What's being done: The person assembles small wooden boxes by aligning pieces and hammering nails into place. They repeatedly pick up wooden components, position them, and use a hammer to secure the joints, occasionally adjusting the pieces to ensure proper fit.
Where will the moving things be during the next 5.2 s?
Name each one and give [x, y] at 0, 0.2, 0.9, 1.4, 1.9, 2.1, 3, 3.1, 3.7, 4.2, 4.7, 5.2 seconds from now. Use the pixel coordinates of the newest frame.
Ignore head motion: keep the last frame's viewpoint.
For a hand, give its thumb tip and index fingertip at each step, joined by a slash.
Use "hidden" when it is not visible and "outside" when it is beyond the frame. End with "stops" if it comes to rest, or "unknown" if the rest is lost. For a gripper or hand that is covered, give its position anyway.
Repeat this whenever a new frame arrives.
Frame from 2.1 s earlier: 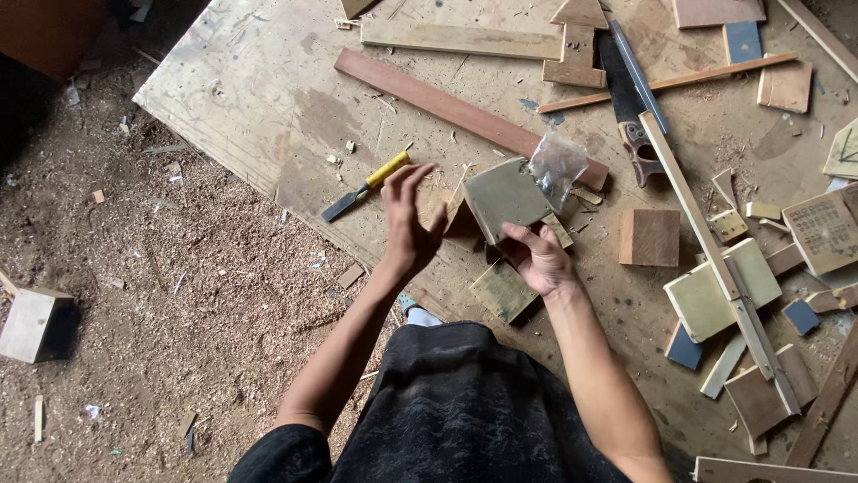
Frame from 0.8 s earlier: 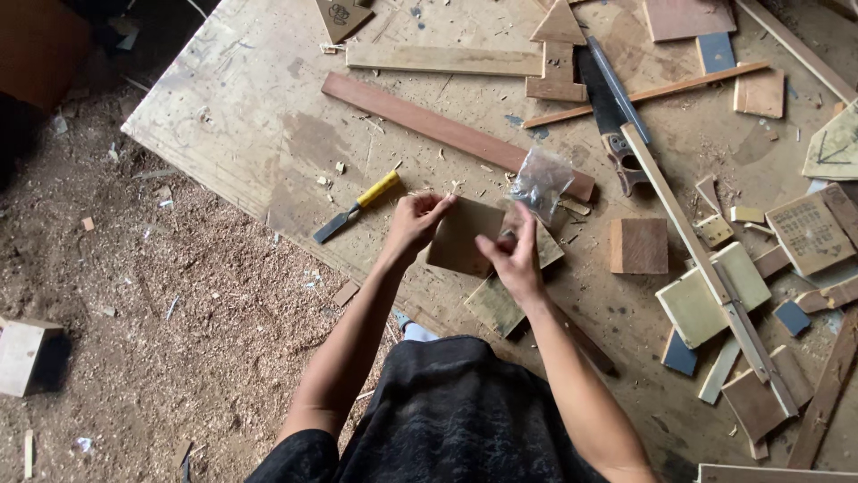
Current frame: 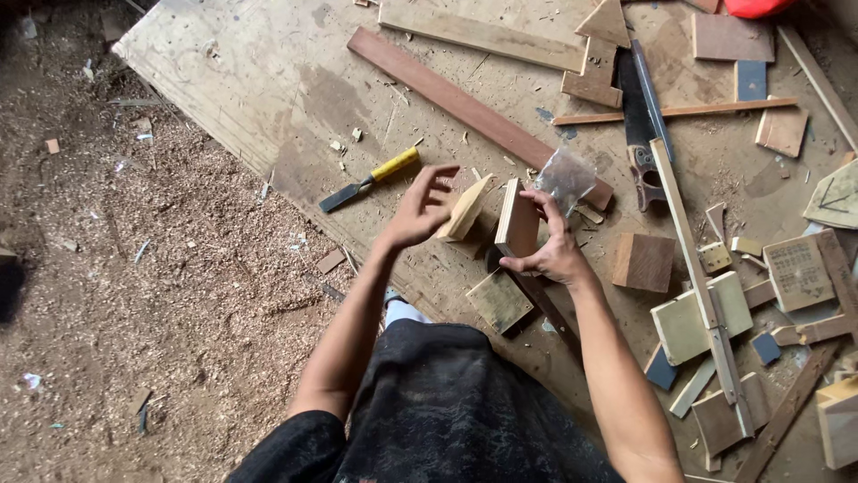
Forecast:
L-shaped wooden box assembly: [465, 211] [465, 213] [482, 212] [482, 211] [482, 210] [481, 204] [481, 203] [482, 203] [476, 207] [458, 211] stops
left hand: [462, 210]/[454, 171] [456, 262]/[457, 181] [481, 249]/[478, 190] [484, 250]/[476, 191] [487, 251]/[478, 192] [485, 253]/[479, 191] [485, 252]/[479, 190] [484, 253]/[480, 190] [484, 211]/[481, 169] [515, 214]/[505, 176] [518, 214]/[504, 176] [497, 205]/[493, 173]
right hand: [500, 270]/[521, 196] [501, 266]/[521, 193] [510, 262]/[519, 184] [512, 261]/[520, 183] [508, 262]/[515, 186] [503, 259]/[513, 185] [501, 259]/[513, 185] [502, 260]/[513, 186] [503, 259]/[511, 189] [515, 266]/[518, 195] [523, 266]/[518, 197] [506, 263]/[506, 192]

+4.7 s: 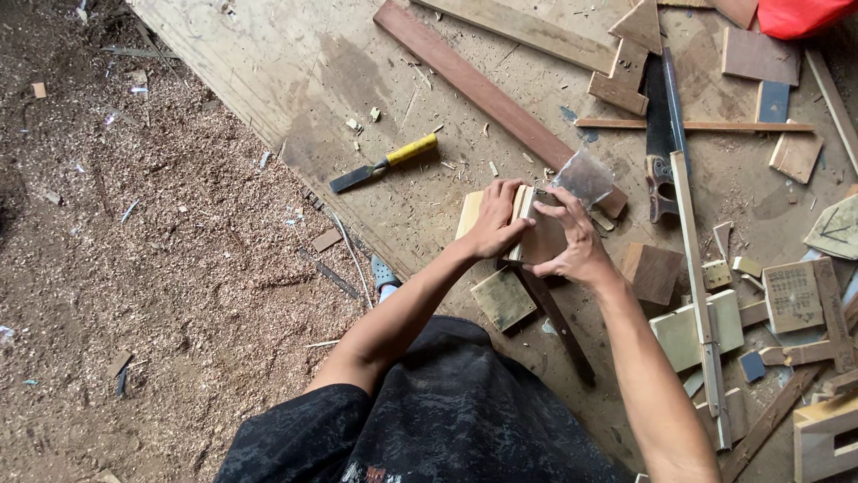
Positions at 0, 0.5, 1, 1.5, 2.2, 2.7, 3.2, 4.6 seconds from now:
square pale wooden panel: [536, 228] [525, 220] [519, 216] [519, 215] [512, 213] stops
claw hammer with wooden handle: [551, 310] [551, 310] [551, 310] [551, 310] [551, 310] [551, 310] [551, 310] [531, 283]
left hand: [532, 222]/[521, 180] [512, 210]/[510, 175] [506, 209]/[508, 173] [503, 203]/[509, 174] [507, 198]/[498, 181] [508, 199]/[491, 179] [516, 199]/[495, 171] [509, 198]/[486, 180]
right hand: [530, 275]/[536, 206] [513, 270]/[524, 200] [510, 267]/[517, 195] [512, 267]/[514, 198] [502, 261]/[511, 195] [501, 262]/[516, 187] [499, 264]/[518, 190] [519, 287]/[533, 269]

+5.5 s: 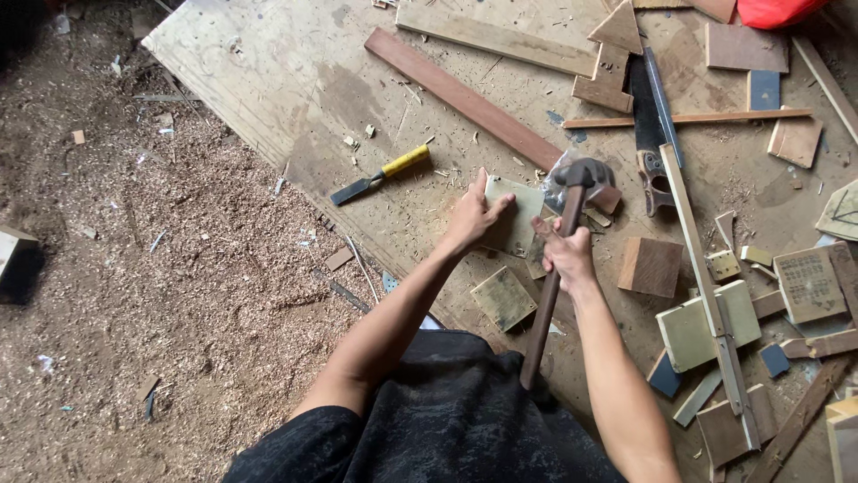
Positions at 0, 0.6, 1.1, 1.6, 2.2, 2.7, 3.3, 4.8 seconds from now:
square pale wooden panel: [513, 217] [524, 210] [522, 213] [521, 208] [521, 206] [522, 205] [525, 205] [512, 215]
claw hammer with wooden handle: [560, 262] [546, 255] [548, 259] [549, 255] [546, 252] [547, 250] [547, 249] [548, 217]
left hand: [512, 198]/[481, 166] [525, 198]/[491, 173] [520, 197]/[488, 173] [510, 183]/[483, 164] [509, 183]/[484, 161] [511, 180]/[486, 152] [514, 180]/[488, 160] [499, 190]/[483, 167]
right hand: [541, 222]/[553, 235] [524, 216]/[533, 236] [530, 213]/[538, 231] [528, 214]/[540, 227] [531, 213]/[543, 225] [532, 212]/[544, 221] [534, 211]/[547, 219] [538, 213]/[543, 210]

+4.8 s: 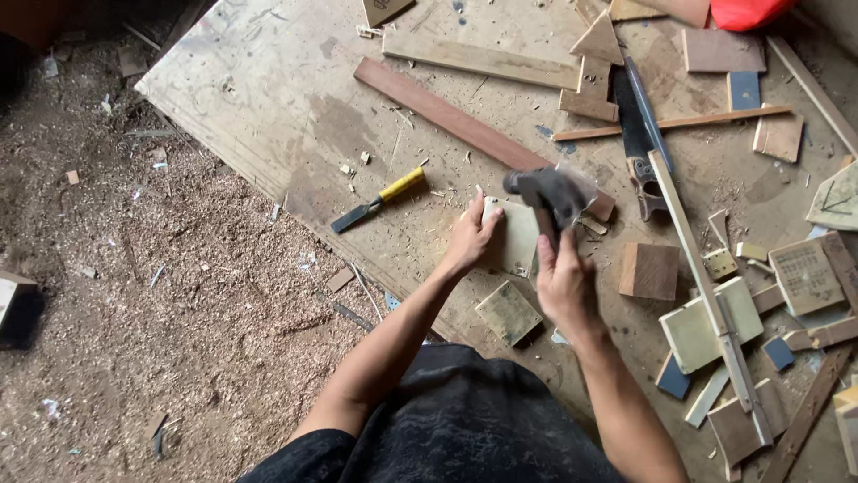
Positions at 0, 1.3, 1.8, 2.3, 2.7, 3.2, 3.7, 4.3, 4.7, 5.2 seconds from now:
square pale wooden panel: [511, 235] [497, 231] [496, 227] [497, 232] [498, 232] [502, 238] [508, 241] [522, 237] [523, 229] [531, 236]
L-shaped wooden box assembly: hidden hidden hidden hidden hidden hidden [458, 238] [488, 241] stops
claw hammer with wooden handle: [551, 241] [532, 244] [532, 243] [536, 244] [540, 243] [541, 251] [557, 278] [573, 264] [566, 255] [577, 259]
left hand: [496, 212]/[477, 190] [500, 223]/[481, 207] [502, 225]/[487, 206] [498, 233]/[485, 214] [495, 234]/[485, 215] [498, 237]/[483, 223] [499, 237]/[469, 202] [502, 290]/[486, 203] [495, 276]/[487, 191] [510, 282]/[490, 200]
right hand: [540, 238]/[544, 232] [523, 239]/[540, 220] [521, 239]/[530, 228] [526, 243]/[534, 236] [528, 247]/[533, 242] [523, 250]/[529, 244] [513, 252]/[540, 248] [538, 241]/[547, 237] [538, 230]/[551, 229] [546, 235]/[557, 234]

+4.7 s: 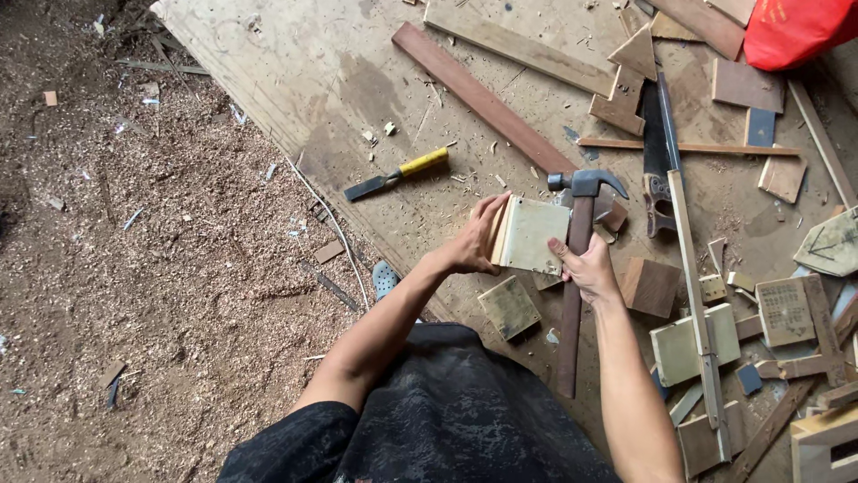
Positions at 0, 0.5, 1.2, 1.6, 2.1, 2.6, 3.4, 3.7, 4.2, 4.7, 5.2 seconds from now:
square pale wooden panel: [536, 236] [544, 244] [544, 286] [537, 287] [548, 297] [541, 293] [542, 186] [534, 170] [521, 181] [516, 201] [523, 231]
L-shaped wooden box assembly: [499, 233] [497, 238] [489, 254] [482, 258] [481, 248] [477, 241] [521, 244] [467, 226] [522, 234] [517, 244] [503, 264]
claw hammer with wooden handle: [575, 270] [583, 270] [635, 327] [622, 331] [620, 330] [608, 325] [592, 348] [599, 370] [592, 360] [755, 397] [755, 397]
left hand: [499, 277]/[508, 192] [516, 287]/[511, 201] [521, 337]/[510, 253] [513, 338]/[504, 251] [516, 336]/[524, 281] [513, 320]/[524, 279] [524, 221]/[515, 204] [521, 207]/[522, 190] [509, 223]/[509, 207] [500, 231]/[492, 202] [518, 251]/[508, 224]
right hand: [553, 240]/[564, 241] [559, 246]/[567, 246] [564, 288]/[575, 273] [556, 290]/[566, 277] [563, 299]/[571, 285] [555, 295]/[563, 285] [554, 283]/[554, 288] [561, 307]/[559, 310] [551, 318]/[556, 325] [562, 222]/[549, 209] [543, 241]/[547, 216]

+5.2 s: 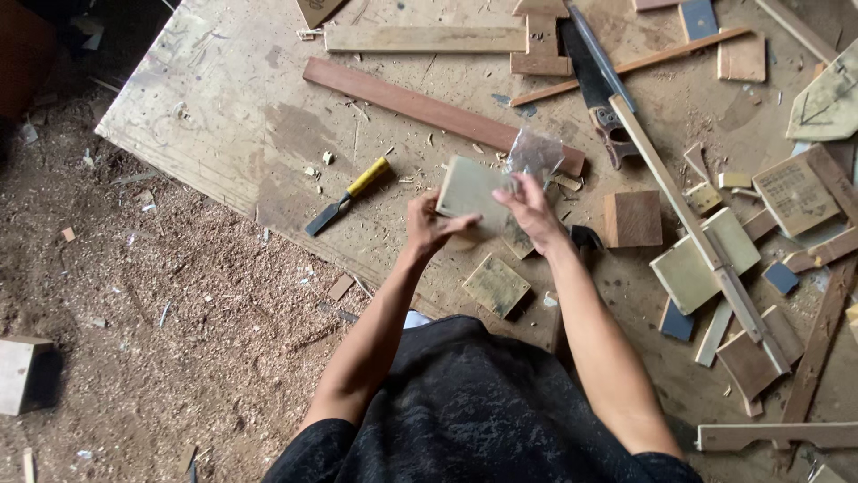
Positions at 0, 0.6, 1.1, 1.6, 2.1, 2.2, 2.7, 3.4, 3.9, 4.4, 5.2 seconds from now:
square pale wooden panel: [479, 195] [493, 246] [511, 218] [458, 167] [467, 183] [470, 187] [485, 212] [451, 196] [471, 207] [495, 160] [495, 160]
L-shaped wooden box assembly: [460, 232] [414, 221] [458, 203] [424, 228] [483, 188] [483, 188] [439, 156] [415, 170] [422, 172] [413, 176] [401, 213]
claw hammer with wooden handle: [582, 248] [582, 248] [582, 248] [582, 248] [618, 293] [630, 288] [758, 269] [744, 201] [678, 209] [626, 213] [619, 247]
left hand: [477, 215]/[463, 193] [473, 209]/[468, 228] [473, 254]/[462, 190] [431, 198]/[422, 199] [407, 185]/[394, 174] [454, 210]/[405, 161] [434, 172]/[403, 126] [351, 141]/[372, 160] [365, 143]/[382, 157] [344, 135]/[368, 154] [340, 200]/[356, 179]
right hand: [496, 197]/[503, 172] [504, 202]/[497, 215] [530, 184]/[522, 192] [545, 283]/[577, 277] [547, 294]/[547, 295] [543, 288]/[545, 289] [539, 267]/[535, 280] [576, 262]/[569, 276] [509, 258]/[516, 277] [503, 263]/[508, 276] [549, 275]/[550, 300]

